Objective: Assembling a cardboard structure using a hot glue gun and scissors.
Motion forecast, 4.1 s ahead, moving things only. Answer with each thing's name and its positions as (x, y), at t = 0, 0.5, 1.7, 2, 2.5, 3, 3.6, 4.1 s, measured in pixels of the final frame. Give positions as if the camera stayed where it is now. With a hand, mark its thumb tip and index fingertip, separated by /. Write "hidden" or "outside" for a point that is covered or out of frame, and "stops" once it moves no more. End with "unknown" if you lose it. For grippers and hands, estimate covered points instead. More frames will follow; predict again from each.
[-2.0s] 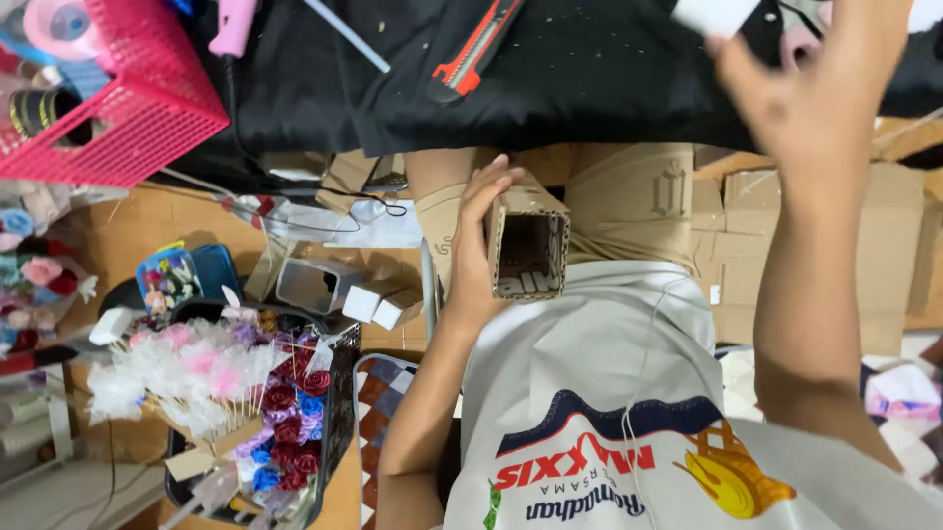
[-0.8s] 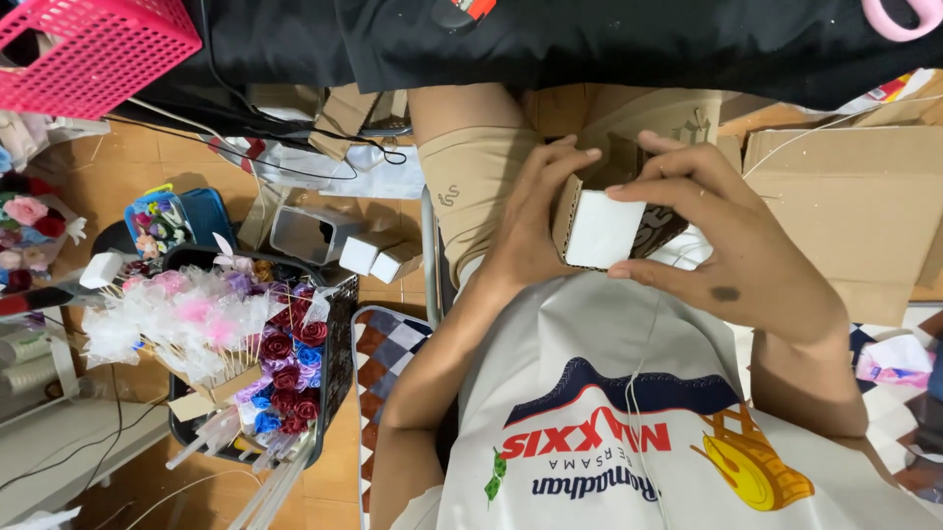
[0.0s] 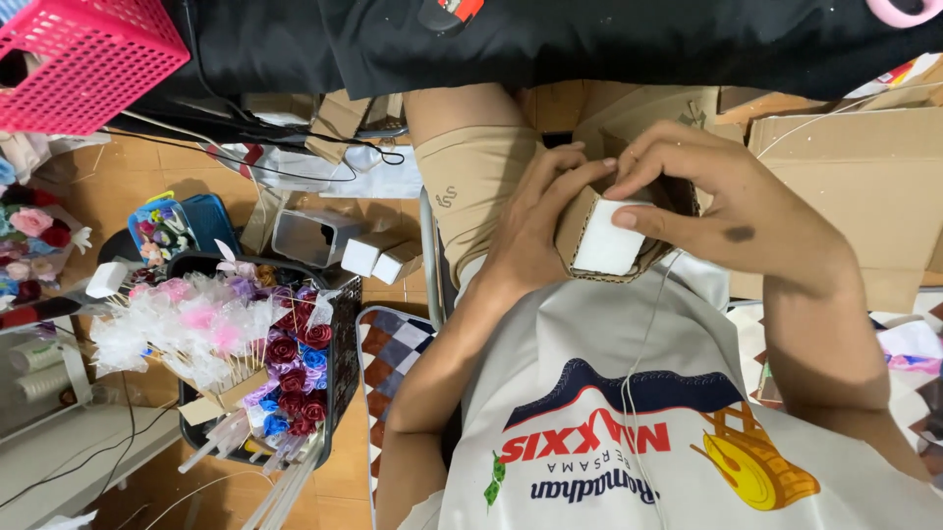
folded brown cardboard tube: (611, 213) (605, 192) (597, 209) (608, 195) (594, 207) (602, 229) (616, 220) (618, 209)
white foam block: (610, 238) (604, 229) (600, 234) (583, 230) (607, 266) (538, 222) (562, 102) (601, 70)
left hand: (620, 250)/(609, 166) (622, 246)/(576, 134) (625, 260)/(597, 168) (620, 247)/(574, 165) (597, 307)/(600, 202) (574, 275)/(536, 155) (575, 145)/(567, 90) (591, 94)/(597, 60)
right hand: (620, 220)/(615, 204) (610, 220)/(624, 198) (676, 193)/(640, 223) (676, 247)/(718, 92) (569, 319)/(620, 205) (587, 283)/(627, 191) (647, 143)/(624, 115) (663, 134)/(644, 55)

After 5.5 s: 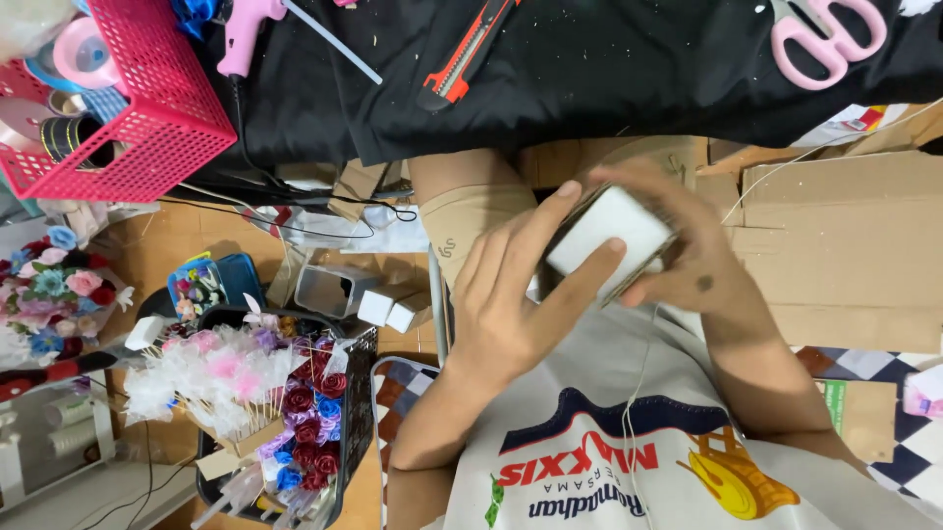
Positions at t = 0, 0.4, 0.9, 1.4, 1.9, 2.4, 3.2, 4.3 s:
folded brown cardboard tube: (607, 250) (592, 254) (592, 258) (609, 264) (605, 258) (648, 232) (614, 228) (651, 231)
white foam block: (610, 238) (600, 248) (597, 247) (605, 225) (602, 221) (660, 209) (633, 146) (668, 224)
left hand: (603, 243)/(610, 236) (605, 263)/(611, 246) (601, 274)/(608, 243) (597, 246)/(620, 223) (578, 236)/(614, 216) (636, 270)/(589, 189) (594, 203)/(577, 121) (644, 284)/(598, 178)
right hand: (628, 306)/(597, 173) (602, 316)/(578, 176) (589, 323)/(567, 211) (609, 284)/(579, 185) (604, 273)/(579, 188) (665, 243)/(633, 164) (628, 174)/(628, 131) (642, 279)/(675, 173)

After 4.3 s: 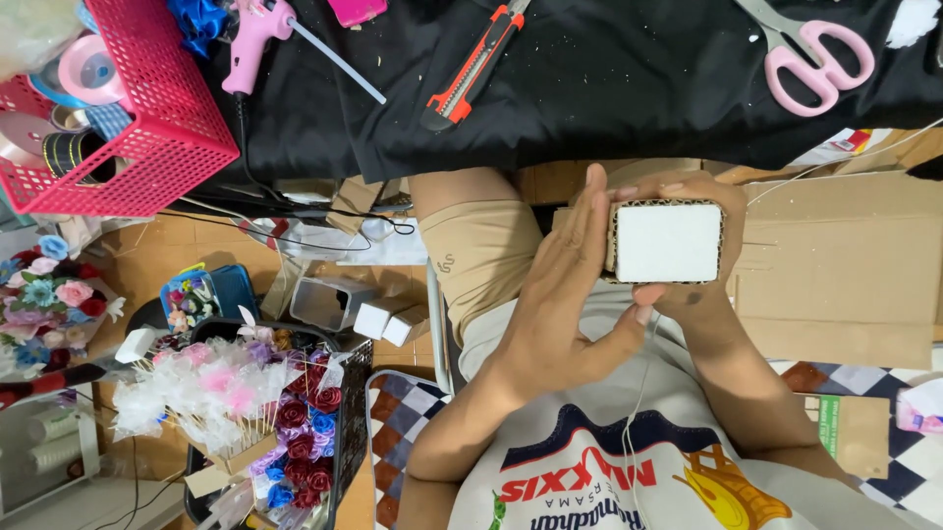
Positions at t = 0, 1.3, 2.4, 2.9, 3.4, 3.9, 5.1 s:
folded brown cardboard tube: (648, 247) (530, 256) stops
white foam block: (667, 243) (595, 118) (594, 68) (602, 75) (604, 76) (595, 63) (613, 96)
red and black utility knife: (477, 66) (477, 66) (551, 88) (553, 122) (558, 126) (547, 104) (454, 8)
left hand: (645, 302)/(599, 198) (573, 127)/(574, 127) (537, 156)/(538, 107) (536, 168)/(539, 123) (542, 143)/(545, 115) (536, 146)/(540, 120) (485, 87)/(486, 48)
right hand: (642, 297)/(673, 193) (580, 188)/(598, 130) (574, 78)/(580, 82) (583, 95)/(579, 90) (589, 93)/(582, 93) (583, 76)/(578, 74) (606, 123)/(608, 101)

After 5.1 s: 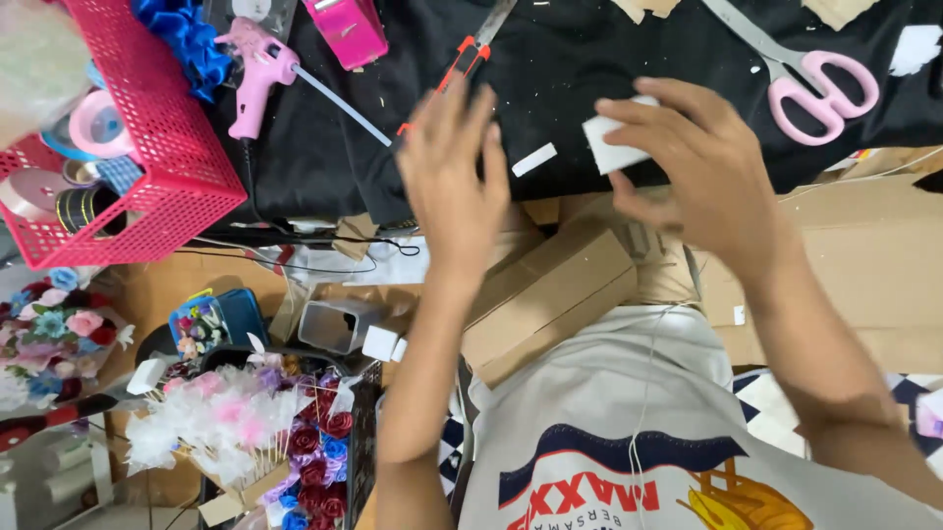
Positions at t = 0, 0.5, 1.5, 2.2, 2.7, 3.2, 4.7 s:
white foam block: (619, 135) (588, 88) (592, 88) (609, 123) (611, 130) (610, 132) (602, 115)
red and black utility knife: (460, 66) (503, 129) (516, 229) (537, 150) (537, 150) (535, 147) (512, 154)
left hand: (490, 129)/(490, 91) (468, 119)/(477, 94) (504, 252)/(505, 243) (519, 195)/(529, 158) (516, 193)/(528, 154) (517, 191)/(527, 151) (501, 205)/(509, 172)
right hand: (613, 161)/(614, 142) (583, 123)/(590, 112) (587, 119)/(591, 108) (610, 151)/(586, 144) (603, 158)/(589, 148) (603, 159)/(586, 148) (594, 137)/(586, 125)

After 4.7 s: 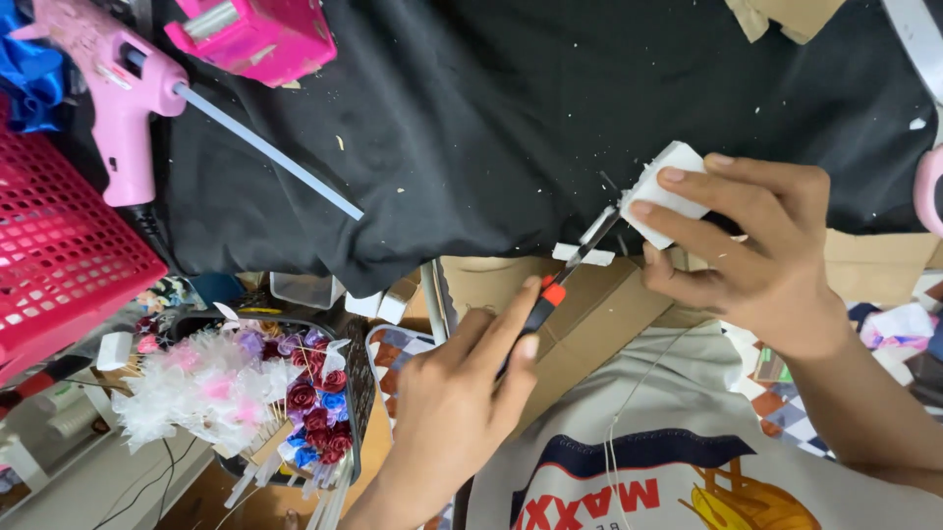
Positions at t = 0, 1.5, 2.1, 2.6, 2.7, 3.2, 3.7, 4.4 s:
folded brown cardboard tube: (589, 327) (653, 320) (681, 369) (642, 371) (626, 396) (577, 396) (563, 393) (585, 423)
white foam block: (666, 194) (793, 377) outside (665, 483) (642, 480) (612, 491) (619, 494) outside
red and black utility knife: (547, 299) (466, 449) stops
long white foam strip: (597, 225) (913, 449) stops
left hand: (526, 343)/(533, 285) (640, 494)/(604, 442) (639, 501)/(651, 510) (652, 477)/(660, 431) (655, 477)/(648, 471) (632, 515)/(621, 499) (633, 510)/(607, 523) outside
right hand: (649, 222)/(641, 209) (764, 420)/(805, 345) outside (647, 521)/(687, 500) (625, 511)/(658, 493) (629, 499)/(613, 460) (689, 480)/(588, 468) outside/(608, 515)

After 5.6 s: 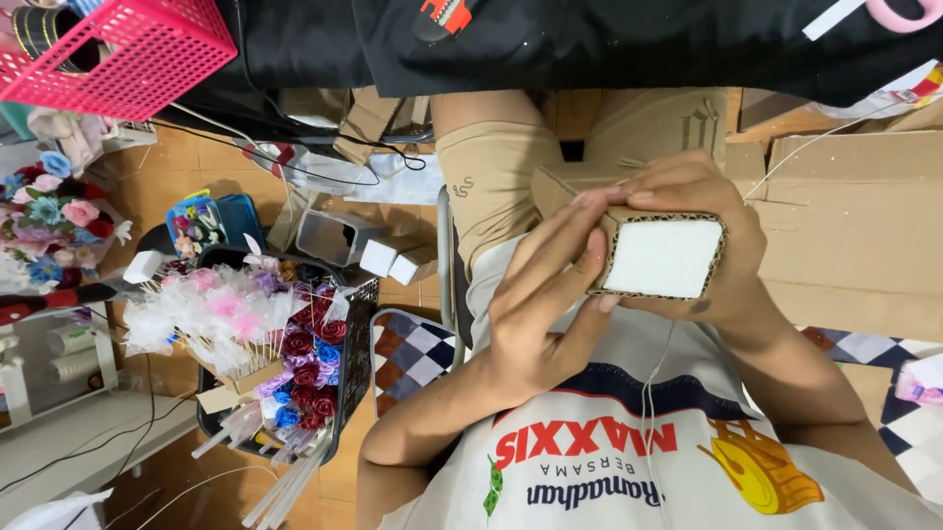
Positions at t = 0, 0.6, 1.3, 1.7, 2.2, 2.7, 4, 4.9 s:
folded brown cardboard tube: (626, 236) (640, 250) (597, 184) (588, 186) (577, 165) (570, 191) (571, 182) (523, 151)
white foam block: (663, 258) (677, 254) (606, 27) (561, 28) (544, 26) (518, 79) (526, 104) (418, 73)
left hand: (610, 284)/(603, 237) (614, 329)/(613, 300) (598, 91)/(582, 38) (563, 79)/(541, 44) (555, 65)/(536, 41) (553, 137)/(540, 36) (581, 119)/(526, 107) (480, 73)/(410, 89)
right hand: (612, 294)/(641, 200) (615, 308)/(637, 210) (668, 95)/(599, 19) (625, 103)/(608, 23) (569, 184)/(596, 72) (607, 206)/(567, 130) (560, 178)/(583, 103) (577, 213)/(580, 163)

